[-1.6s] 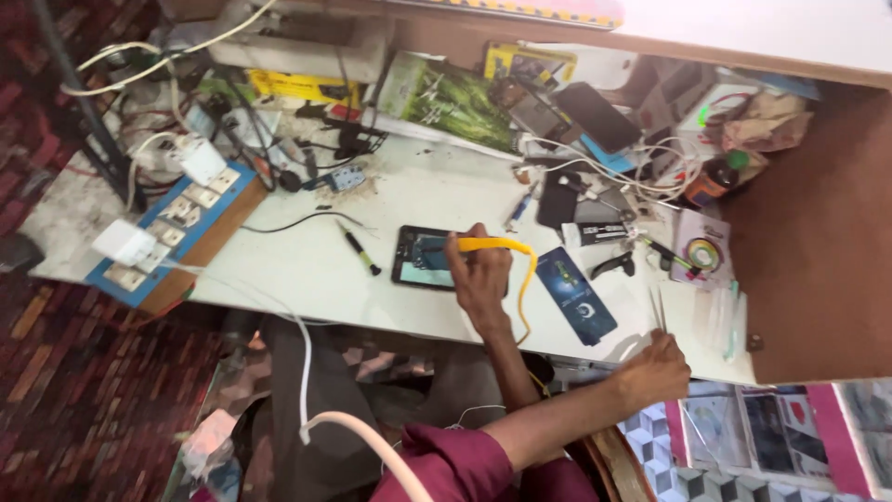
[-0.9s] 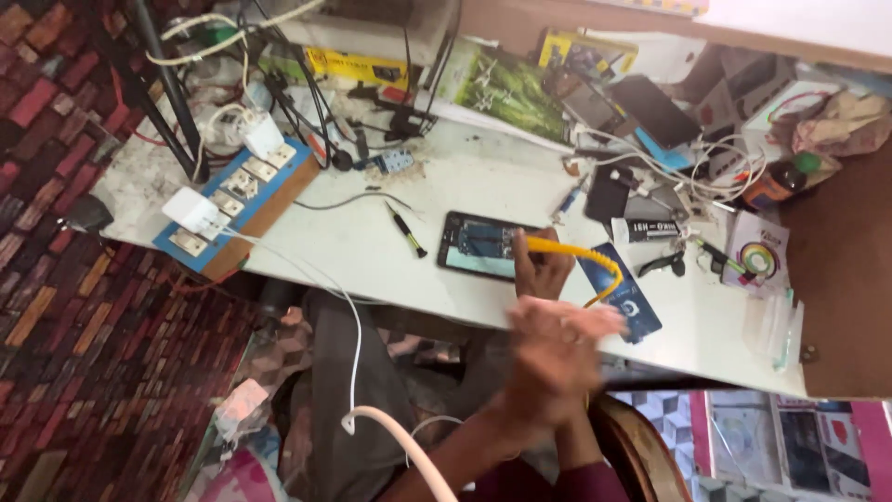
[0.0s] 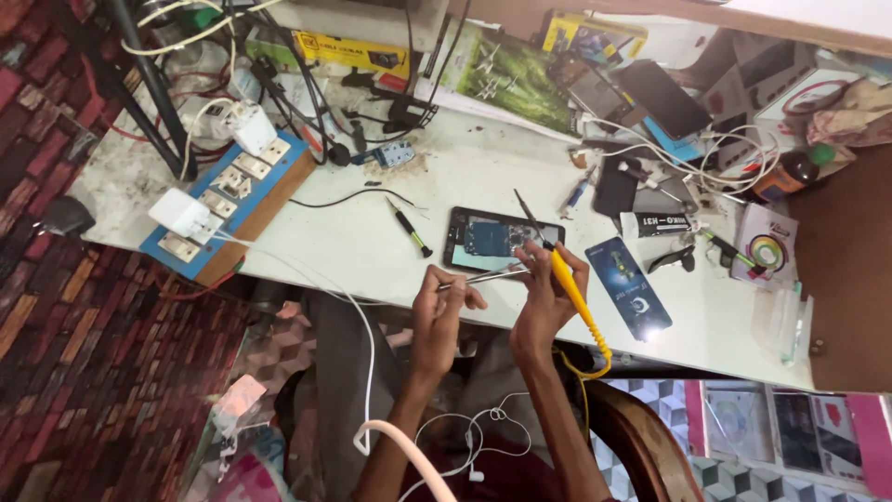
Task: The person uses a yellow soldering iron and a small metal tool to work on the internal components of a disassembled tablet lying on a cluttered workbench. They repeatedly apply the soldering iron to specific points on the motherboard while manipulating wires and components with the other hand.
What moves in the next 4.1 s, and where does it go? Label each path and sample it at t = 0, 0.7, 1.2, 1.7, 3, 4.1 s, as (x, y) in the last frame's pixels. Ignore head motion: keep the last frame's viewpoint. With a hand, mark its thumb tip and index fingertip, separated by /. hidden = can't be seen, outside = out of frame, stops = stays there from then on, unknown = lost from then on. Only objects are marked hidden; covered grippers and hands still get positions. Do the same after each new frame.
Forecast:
yellow soldering iron: (562, 271) (544, 253) (575, 257) (573, 260) (590, 299) (616, 305)
metal tweezers: (488, 276) (475, 300) (446, 255) (452, 262) (452, 251) (462, 269)
left hand: (461, 276)/(463, 285) (477, 303)/(478, 298) (438, 279)/(434, 278) (437, 275)/(444, 279) (445, 264)/(442, 271) (453, 280)/(453, 293)
right hand: (546, 256)/(556, 247) (524, 236)/(536, 227) (555, 246)/(567, 237) (551, 245)/(562, 237) (572, 284)/(569, 280) (601, 282)/(596, 292)

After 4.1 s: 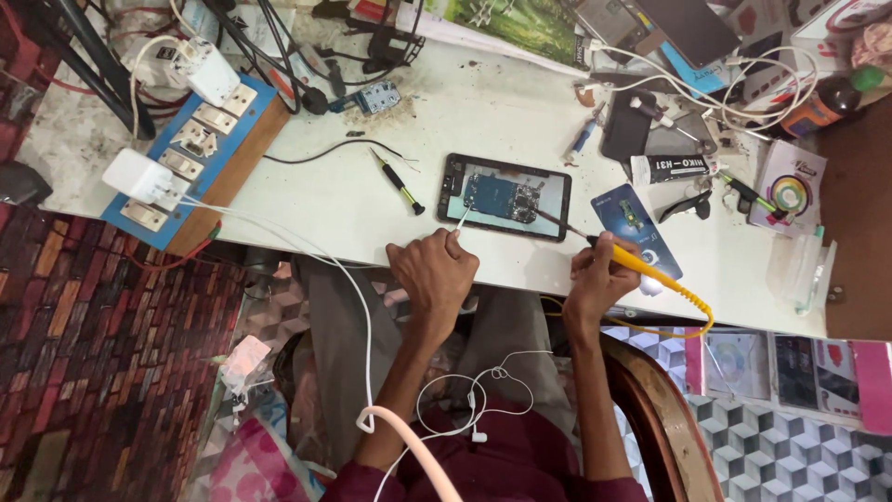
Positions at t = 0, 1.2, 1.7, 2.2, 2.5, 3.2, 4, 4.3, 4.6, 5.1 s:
yellow soldering iron: (623, 257) (613, 242) (621, 249) (619, 257) (618, 254) (634, 250) (621, 239) stops
left hand: (451, 236)/(451, 249) (443, 228)/(439, 232) (444, 229)/(443, 235) (438, 232)/(442, 225) (441, 228)/(441, 233) stops
right hand: (607, 233)/(602, 243) (599, 224)/(592, 227) (605, 229)/(600, 230) (606, 236)/(601, 237) (602, 233)/(598, 235) (619, 227)/(614, 232) (604, 217)/(595, 221) stops

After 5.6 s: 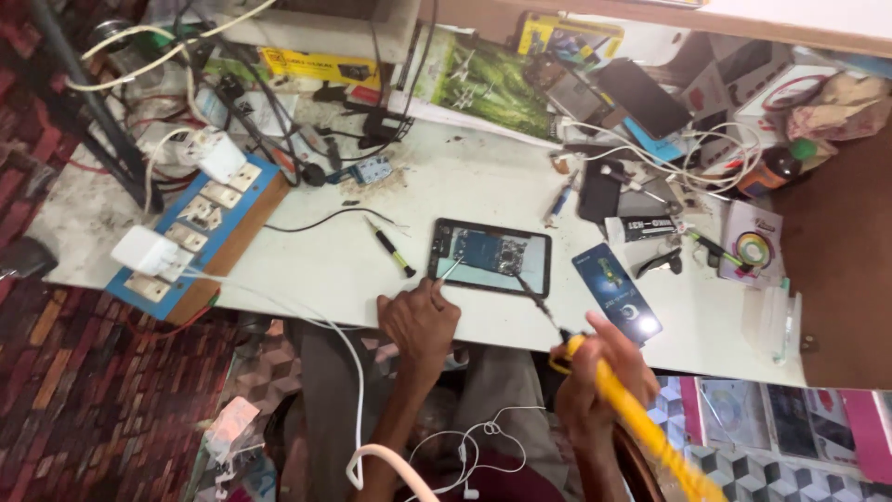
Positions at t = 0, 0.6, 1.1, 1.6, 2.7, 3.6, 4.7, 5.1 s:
yellow soldering iron: (608, 382) (455, 478) (494, 470) hidden (603, 279) (608, 274) stops
right hand: (590, 342)/(598, 323) outside outside unknown

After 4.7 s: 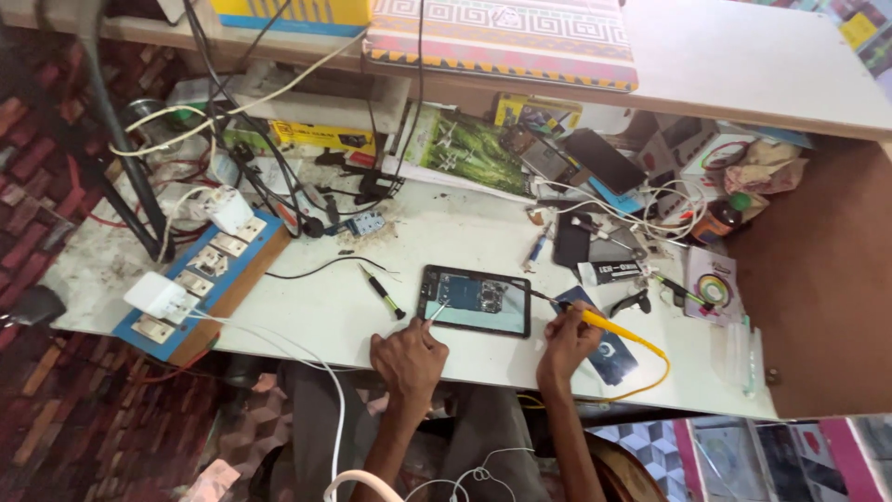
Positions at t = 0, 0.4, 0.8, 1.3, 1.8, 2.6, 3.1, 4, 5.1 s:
right hand: (580, 303)/(575, 308) (579, 305)/(579, 303) (590, 310)/(579, 317) (577, 309)/(573, 314) (574, 305)/(569, 308) (566, 301)/(557, 305) (585, 289)/(579, 293) stops

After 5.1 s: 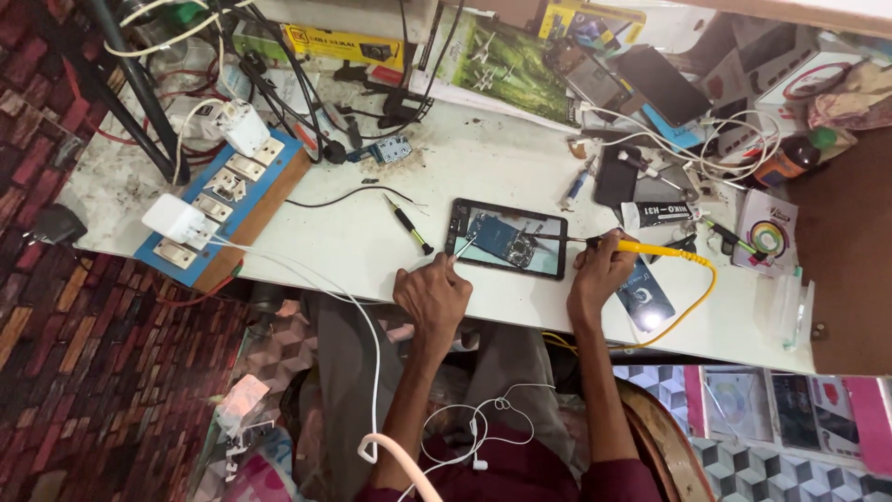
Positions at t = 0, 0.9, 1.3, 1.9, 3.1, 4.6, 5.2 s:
yellow soldering iron: (626, 245) (626, 244) (621, 243) (621, 249) (623, 260) (618, 262) (605, 274)
metal tweezers: (461, 250) (462, 220) (457, 211) (470, 198) (477, 200) stops
left hand: (446, 261)/(447, 264) (446, 245)/(445, 233) (439, 235)/(445, 220) (440, 212)/(456, 197) (447, 209)/(457, 204) stops
right hand: (617, 231)/(607, 240) (614, 229)/(606, 236) (611, 228)/(601, 239) (611, 233)/(600, 241) (610, 244)/(599, 251) (604, 248)/(594, 252) (587, 257)/(587, 265)

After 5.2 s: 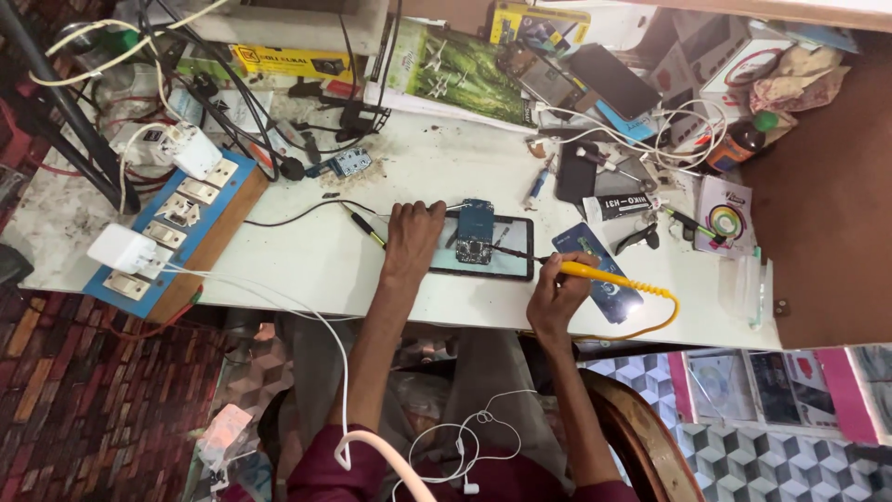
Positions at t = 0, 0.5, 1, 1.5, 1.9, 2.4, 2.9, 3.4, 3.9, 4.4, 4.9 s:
yellow soldering iron: (576, 269) (567, 257) (560, 208) (567, 212) (569, 213) (571, 215) (579, 226) (582, 243) stops
left hand: (423, 221)/(428, 216) (424, 216)/(429, 215) (428, 218)/(434, 210) (435, 207)/(435, 205) (445, 196)/(441, 211) (443, 197)/(439, 217) (440, 205)/(439, 221) (441, 215)/(438, 229) (439, 205)/(437, 228) (431, 205)/(427, 232) (442, 199)/(432, 227)
right hand: (557, 253)/(557, 261) (544, 245)/(550, 248) (531, 207)/(546, 208) (539, 214)/(550, 213) (539, 216)/(549, 216) (544, 220)/(550, 218) (552, 230)/(559, 228) (561, 242)/(566, 239) (561, 248)/(567, 245) stops

